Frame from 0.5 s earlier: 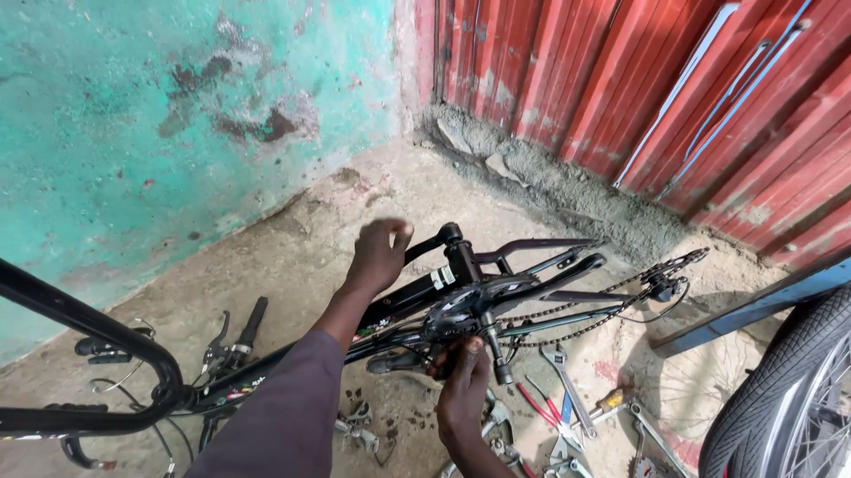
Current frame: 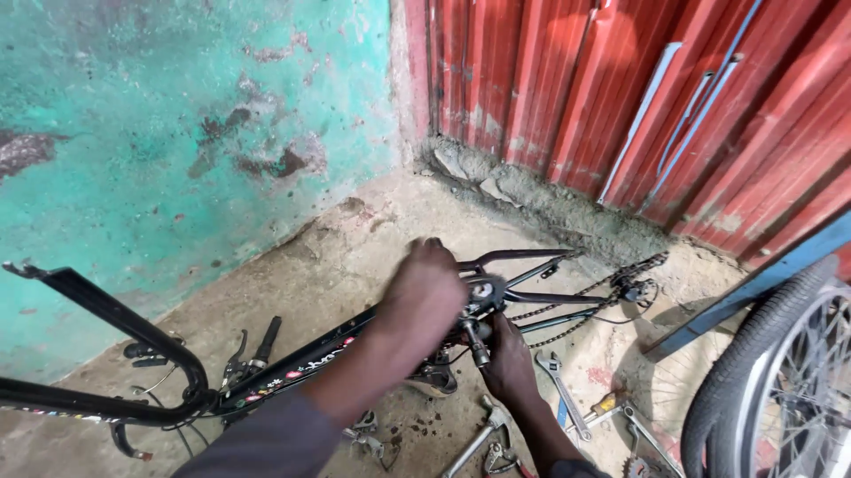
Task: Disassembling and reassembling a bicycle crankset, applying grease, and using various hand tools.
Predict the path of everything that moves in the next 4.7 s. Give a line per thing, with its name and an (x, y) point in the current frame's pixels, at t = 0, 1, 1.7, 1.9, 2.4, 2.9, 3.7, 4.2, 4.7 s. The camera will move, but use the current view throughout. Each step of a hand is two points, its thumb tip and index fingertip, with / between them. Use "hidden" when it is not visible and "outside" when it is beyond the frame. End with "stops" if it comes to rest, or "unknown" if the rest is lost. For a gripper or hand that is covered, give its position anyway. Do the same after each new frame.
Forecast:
black bicycle crankset: (468, 297) (456, 306) (463, 302) (463, 299) (455, 309) (457, 305) (457, 315) stops
left hand: (432, 290)/(417, 298) (423, 333)/(388, 367) (438, 331)/(424, 358) (441, 322)/(431, 352) (441, 341)/(448, 337) (427, 325)/(448, 333) (433, 329)/(456, 360) (443, 335)/(461, 357) (444, 343)/(460, 339)
right hand: (478, 337)/(485, 326) (478, 340)/(514, 313) (464, 338)/(484, 333) (459, 336)/(483, 328) (450, 336)/(482, 330) (453, 337)/(478, 337) (466, 346)/(495, 333) (470, 348)/(483, 338) (498, 339)/(489, 335)

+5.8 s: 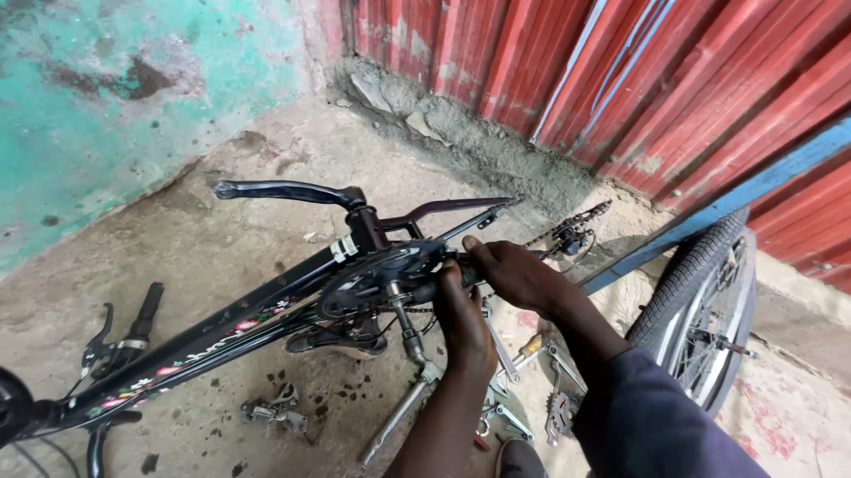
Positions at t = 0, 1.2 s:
left hand: (450, 258)/(457, 256) (523, 213)/(493, 219)
right hand: (468, 238)/(481, 276) (540, 178)/(507, 205)

